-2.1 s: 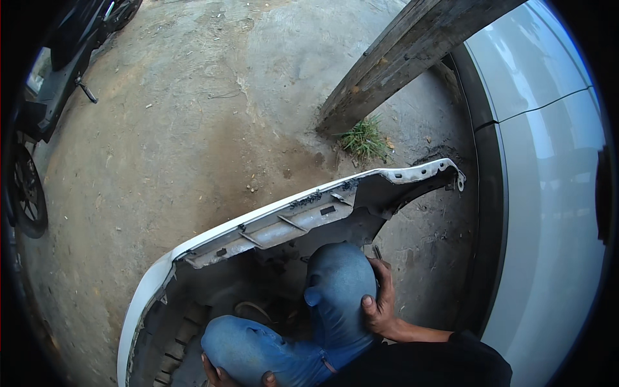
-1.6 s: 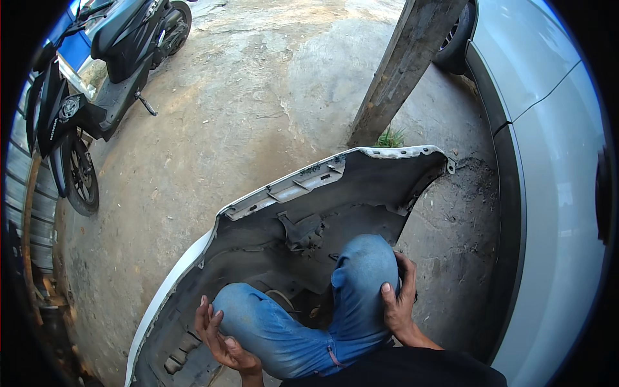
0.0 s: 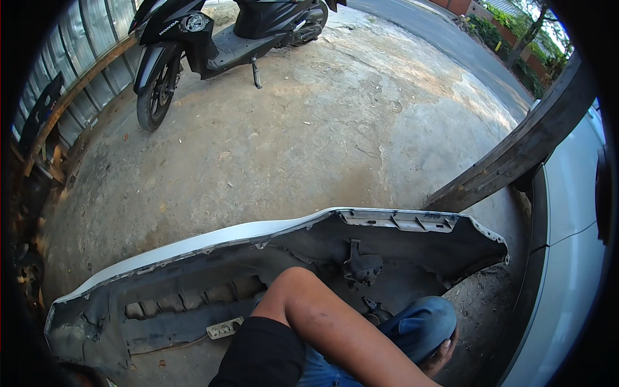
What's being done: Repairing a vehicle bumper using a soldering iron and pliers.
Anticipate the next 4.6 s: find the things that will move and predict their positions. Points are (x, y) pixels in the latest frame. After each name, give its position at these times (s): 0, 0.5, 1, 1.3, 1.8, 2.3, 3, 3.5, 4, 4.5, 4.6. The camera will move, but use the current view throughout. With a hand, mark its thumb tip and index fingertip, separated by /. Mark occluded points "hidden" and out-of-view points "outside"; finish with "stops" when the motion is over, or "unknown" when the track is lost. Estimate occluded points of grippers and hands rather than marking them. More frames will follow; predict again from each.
teal-handled pliers: (373, 307) (373, 307) (373, 307) (373, 307) (373, 307) (373, 307) (373, 307) (373, 307) (370, 306) (410, 296) (412, 290)
right hand: (448, 338)/(453, 319) (432, 344)/(435, 330) (390, 322)/(392, 310) (366, 315)/(367, 305) (385, 363)/(388, 358) (395, 375)/(398, 376) (382, 353)/(381, 356) (375, 328)/(376, 305) (373, 323)/(379, 305) (400, 313)/(408, 279) (403, 309)/(413, 270)

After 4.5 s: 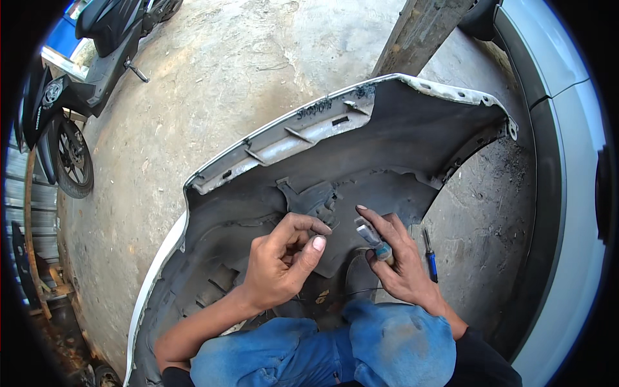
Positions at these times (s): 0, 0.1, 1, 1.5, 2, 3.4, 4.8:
teal-handled pliers: (373, 240) (369, 233) (352, 241) (350, 224) (343, 233) (350, 255) (362, 273)
small piece of metal wire: hidden hidden (327, 228) (332, 223) (320, 221) (326, 245) (341, 277)
left hand: (321, 241)/(322, 230) (325, 239)/(325, 227) (322, 236)/(316, 232) (331, 235)/(326, 225) (306, 229)/(303, 213) (314, 248)/(319, 233) (324, 284)/(332, 272)
right hand: (377, 259)/(364, 210) (377, 254)/(363, 197) (344, 259)/(332, 212) (345, 232)/(340, 194) (334, 251)/(330, 212) (351, 284)/(325, 272) (380, 297)/(332, 294)

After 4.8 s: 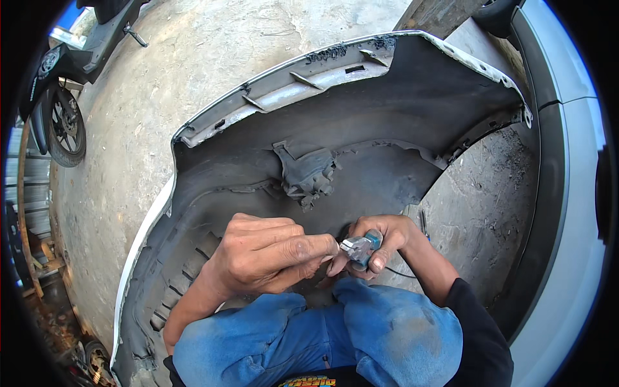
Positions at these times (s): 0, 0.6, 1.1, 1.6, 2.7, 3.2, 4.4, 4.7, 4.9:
teal-handled pliers: (361, 248) (362, 238) (356, 239) (336, 214) (334, 202) (332, 206) (322, 212) (335, 226) (351, 222)
small piece of metal wire: (338, 251) (334, 245) (336, 235) (305, 201) (316, 194) (320, 191) hidden hidden hidden
left hand: (319, 256)/(329, 243) (322, 247)/(323, 235) (312, 242)/(329, 231) (291, 205)/(288, 196) (314, 203)/(314, 191) (324, 206)/(314, 196) (315, 200)/(312, 198) (322, 208)/(325, 203) (317, 203)/(318, 197)
right hand: (377, 276)/(325, 269) (376, 260)/(325, 260) (376, 258)/(324, 278) (335, 247)/(317, 198) (319, 231)/(311, 196) (319, 221)/(324, 209) (325, 227)/(334, 206) (332, 243)/(328, 220) (349, 242)/(349, 212)

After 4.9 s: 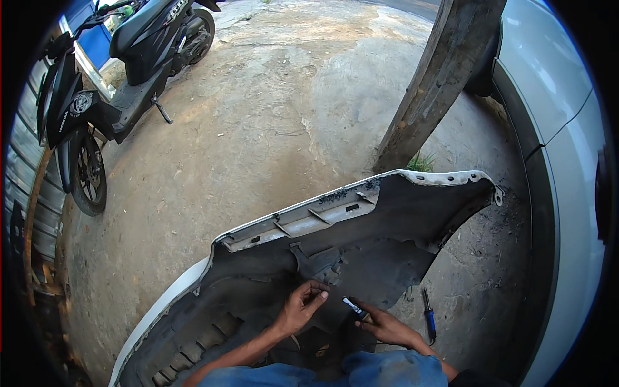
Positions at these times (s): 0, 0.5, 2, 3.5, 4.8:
blue soldering iron: (429, 315) (429, 315) (471, 262) (402, 262) (424, 268)
small piece of metal wire: hidden hidden (347, 303) (308, 206) hidden
left hand: (328, 294)/(329, 289) (337, 305)/(338, 300) (335, 301)/(336, 290) (304, 211)/(299, 201) (280, 240)/(306, 223)
right hand: (357, 324)/(357, 299) (365, 311)/(371, 290) (455, 280)/(473, 272) (382, 306)/(408, 297) (402, 312)/(420, 295)

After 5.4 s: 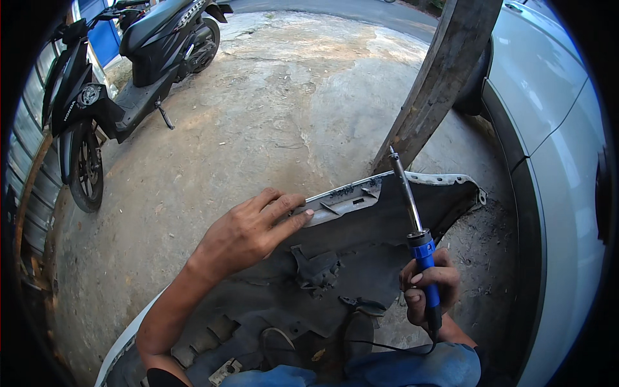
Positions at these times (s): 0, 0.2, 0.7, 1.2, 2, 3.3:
blue soldering iron: (421, 246) (413, 244) stops
left hand: (283, 228)/(310, 212) (282, 229)/(298, 216) (288, 225)/(297, 209) (296, 235)/(296, 220) (307, 232)/(309, 223) (309, 201)/(317, 173)

